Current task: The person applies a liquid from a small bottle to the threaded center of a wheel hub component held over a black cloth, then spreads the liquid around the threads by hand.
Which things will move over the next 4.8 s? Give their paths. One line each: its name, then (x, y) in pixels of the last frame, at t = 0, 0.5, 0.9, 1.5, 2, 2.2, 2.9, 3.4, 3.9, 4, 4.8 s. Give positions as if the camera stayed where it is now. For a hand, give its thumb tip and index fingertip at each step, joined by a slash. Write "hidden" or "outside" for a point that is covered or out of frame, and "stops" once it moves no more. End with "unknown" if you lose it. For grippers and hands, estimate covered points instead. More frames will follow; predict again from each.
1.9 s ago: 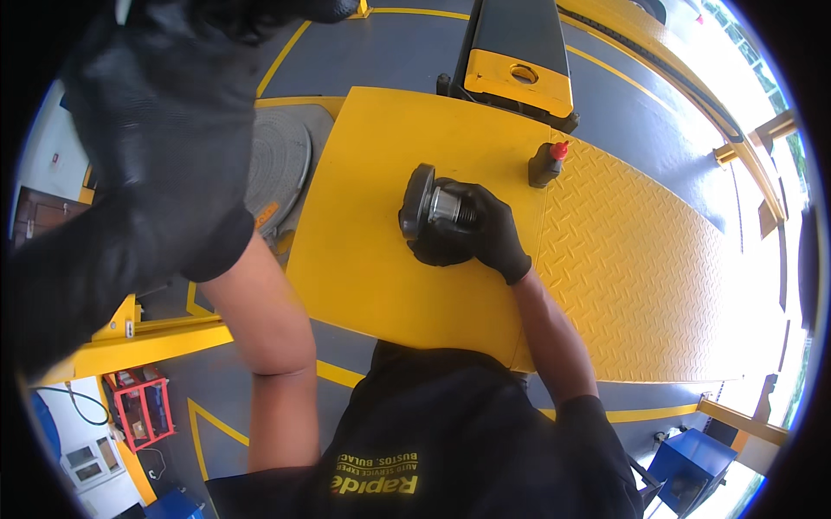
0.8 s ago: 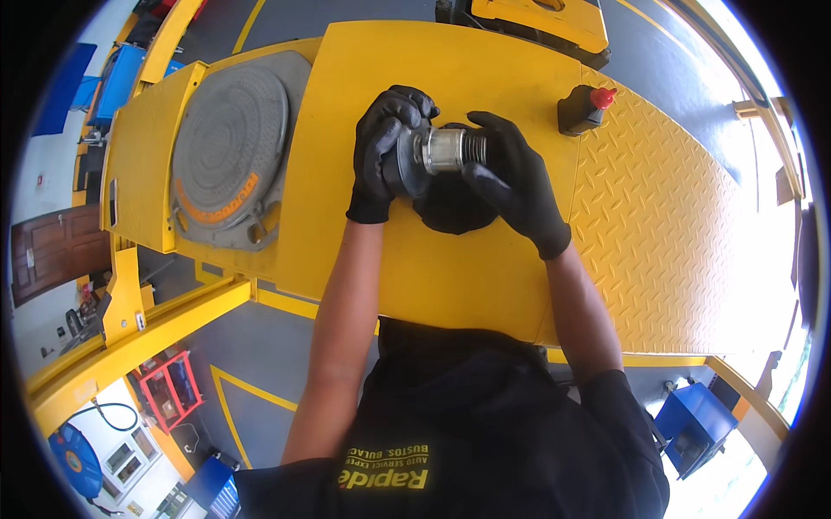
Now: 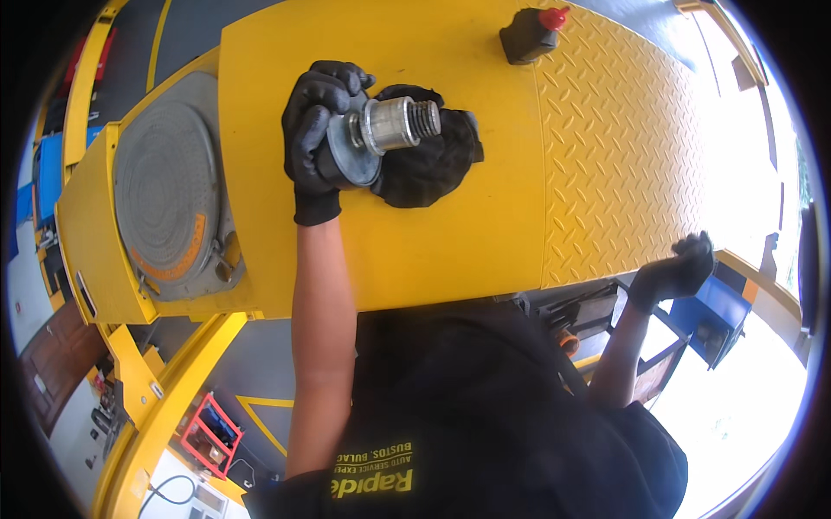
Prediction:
metal hub with threaded shaft and sleeve: (374, 134) (370, 124) (362, 126) (360, 123) (383, 131) (390, 134) (394, 129) stops
left hand: (316, 119)/(338, 103) (295, 110)/(327, 94) (283, 112)/(326, 83) (280, 101)/(320, 83) (327, 111)/(349, 95) (353, 109)/(370, 98) (377, 93)/(382, 98) (380, 86)/(385, 98) (370, 87)/(376, 97) stops
right hand: (687, 245)/(683, 235) (508, 339)/(510, 333) (497, 350)/(501, 332) (493, 355)/(508, 328) (492, 351)/(497, 332) (501, 340)/(500, 328) (428, 121)/(439, 106) (427, 139)/(431, 107) (428, 134)/(429, 91) (433, 131)/(433, 95) (426, 137)/(431, 105)

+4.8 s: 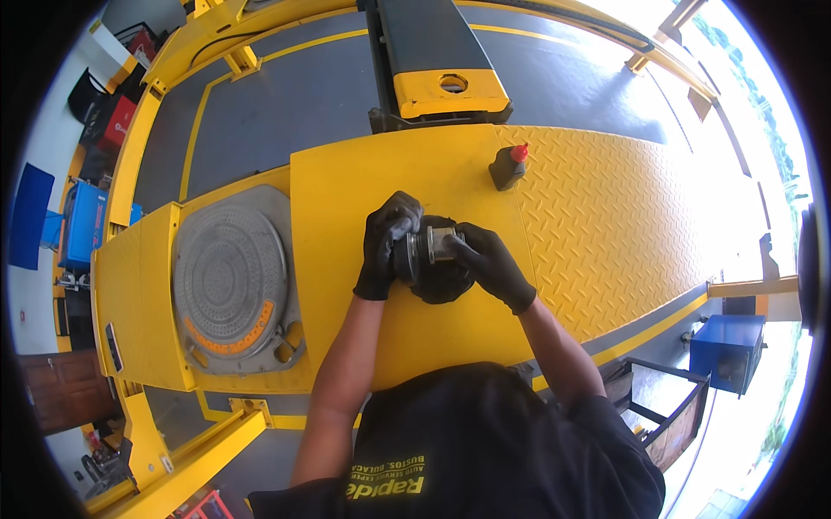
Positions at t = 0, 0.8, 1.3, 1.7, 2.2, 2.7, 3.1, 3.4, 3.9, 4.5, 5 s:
right hand: (444, 251)/(444, 229) (449, 256)/(449, 231) (447, 259)/(451, 230) (452, 260)/(453, 233) (452, 260)/(456, 229) (457, 261)/(457, 236) (454, 266)/(456, 237) (456, 265)/(461, 231) (462, 267)/(461, 245) (467, 260)/(468, 231) (467, 266)/(465, 241)

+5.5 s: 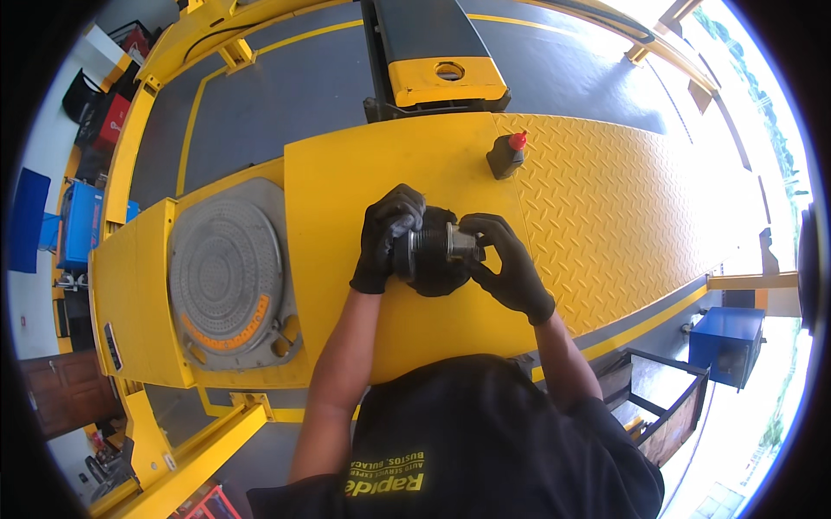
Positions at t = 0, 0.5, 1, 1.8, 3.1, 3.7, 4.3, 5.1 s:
left hand: (414, 222)/(413, 227) (411, 219)/(411, 224) (415, 219)/(414, 225) (408, 221)/(410, 225) (392, 212)/(398, 221) (394, 214)/(398, 224) (402, 211)/(408, 223) (407, 217)/(409, 225)
right hand: (468, 245)/(462, 231) (466, 247)/(467, 218) (460, 250)/(460, 225) (448, 250)/(459, 223) (445, 255)/(453, 222) (448, 261)/(454, 231) (447, 250)/(452, 215) (450, 248)/(457, 220)

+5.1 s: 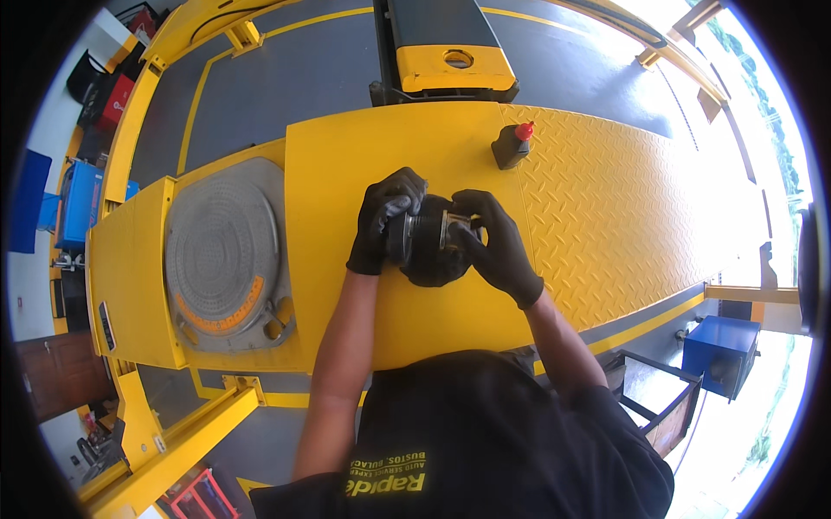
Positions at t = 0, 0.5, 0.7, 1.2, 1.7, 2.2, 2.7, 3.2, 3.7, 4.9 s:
left hand: (409, 202)/(410, 210) (398, 205)/(403, 210) (400, 199)/(405, 205) (389, 205)/(395, 211) (382, 207)/(387, 212) (393, 209)/(397, 214) (389, 208)/(392, 212) (378, 208)/(384, 214) (391, 210)/(395, 216) (393, 210)/(399, 215)
right hand: (451, 237)/(459, 208) (455, 227)/(452, 211) (449, 220)/(442, 197) (451, 230)/(446, 202) (446, 235)/(443, 205) (445, 238)/(435, 207) (447, 234)/(440, 201) (447, 239)/(439, 205) stops

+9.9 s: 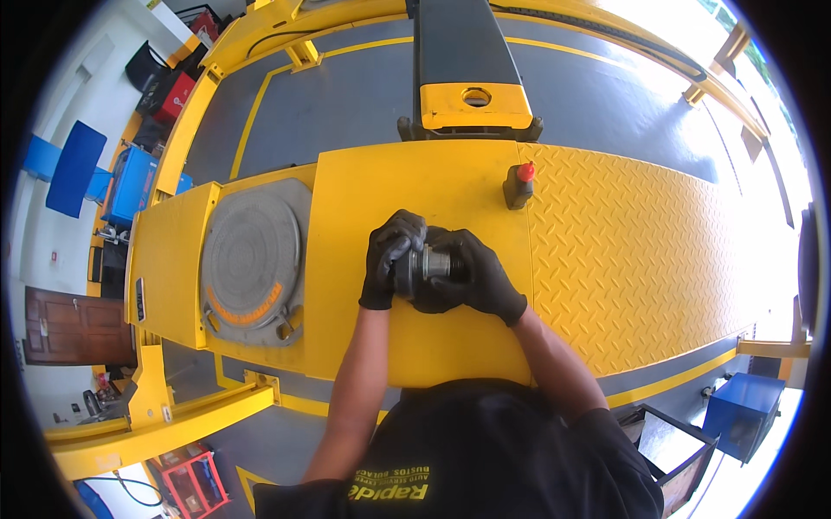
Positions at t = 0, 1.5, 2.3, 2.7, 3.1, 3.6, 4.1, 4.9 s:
right hand: (438, 272)/(438, 244) (439, 274)/(435, 241) (434, 275)/(430, 240) (433, 275)/(430, 238) (434, 275)/(432, 232) (437, 270)/(436, 221) stops

